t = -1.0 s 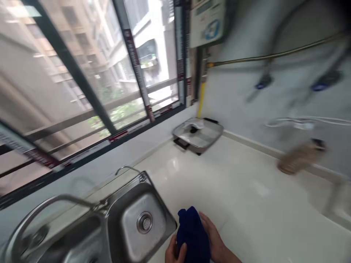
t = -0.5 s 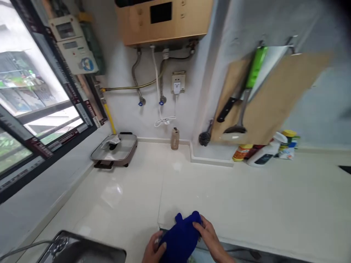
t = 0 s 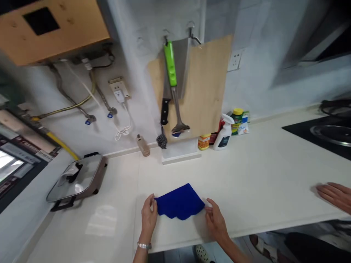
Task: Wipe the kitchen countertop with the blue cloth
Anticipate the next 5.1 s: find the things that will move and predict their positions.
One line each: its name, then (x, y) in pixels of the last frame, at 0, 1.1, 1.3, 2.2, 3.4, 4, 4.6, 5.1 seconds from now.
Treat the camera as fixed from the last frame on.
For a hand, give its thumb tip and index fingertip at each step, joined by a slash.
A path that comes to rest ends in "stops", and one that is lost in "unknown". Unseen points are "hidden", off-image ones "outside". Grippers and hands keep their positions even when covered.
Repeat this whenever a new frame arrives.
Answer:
blue cloth: (180, 202) (181, 199) (174, 176) (172, 197) (225, 190) (211, 168) (164, 193) (202, 209)
left hand: (156, 202)/(155, 195) (161, 186)/(162, 186) (156, 165)/(157, 163) (152, 209)/(161, 204) (140, 182)/(135, 179) (141, 184)/(135, 179) stops
right hand: (206, 210)/(206, 200) (192, 180)/(190, 181) (192, 160)/(190, 159) (191, 200)/(189, 198) (234, 192)/(232, 183) (203, 166)/(211, 159) (160, 196)/(159, 179) (198, 213)/(196, 194)

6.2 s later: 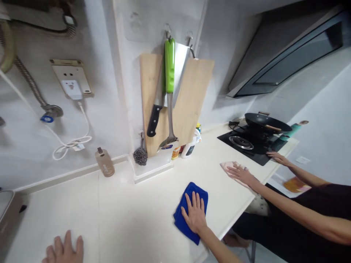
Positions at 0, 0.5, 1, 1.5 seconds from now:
blue cloth: (191, 211) (186, 180) (178, 181) (148, 242)
right hand: (182, 207)/(186, 194) (179, 178)/(183, 169) (171, 180)/(176, 170) (141, 253)/(133, 233)

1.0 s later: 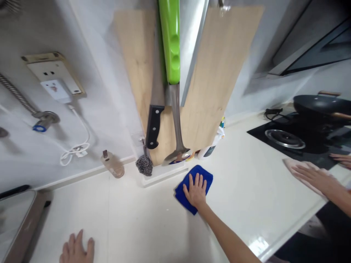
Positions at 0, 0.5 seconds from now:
blue cloth: (194, 188) (155, 262)
left hand: (91, 239)/(81, 232) (98, 242)/(92, 232)
right hand: (185, 186)/(191, 176) outside/(139, 250)

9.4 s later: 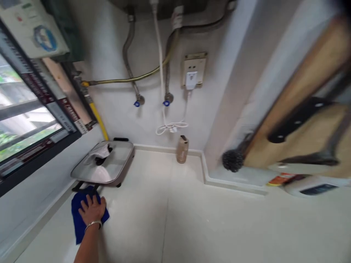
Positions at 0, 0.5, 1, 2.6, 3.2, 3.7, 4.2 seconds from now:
blue cloth: (88, 212) (110, 193) (165, 199) outside (282, 205) (225, 217) (227, 233)
left hand: (103, 197)/(94, 195) (124, 205)/(119, 192) (178, 215)/(171, 198) unknown

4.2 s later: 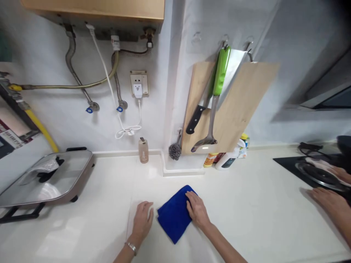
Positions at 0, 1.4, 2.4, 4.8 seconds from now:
blue cloth: (177, 213) (181, 208) (183, 212) (174, 203)
left hand: (151, 210)/(153, 205) (165, 207)/(165, 206) (169, 219)/(173, 205) unknown
right hand: (189, 203)/(185, 195) (200, 193)/(198, 190) (200, 204)/(203, 199) (165, 207)/(165, 192)

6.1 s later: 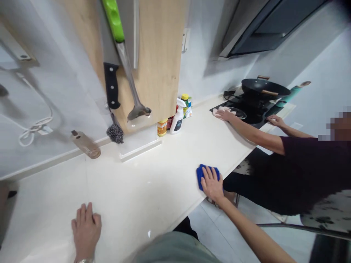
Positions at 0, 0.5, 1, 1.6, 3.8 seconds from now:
blue cloth: (208, 177) (149, 218) (149, 220) (155, 223) (147, 209)
left hand: (96, 214)/(91, 204) (95, 217)/(91, 206) (96, 219)/(93, 208) (84, 251)/(79, 236) unknown
right hand: (204, 178)/(204, 168) (143, 227)/(139, 209) (146, 227)/(138, 213) (151, 233)/(142, 216) (141, 219)/(135, 201)

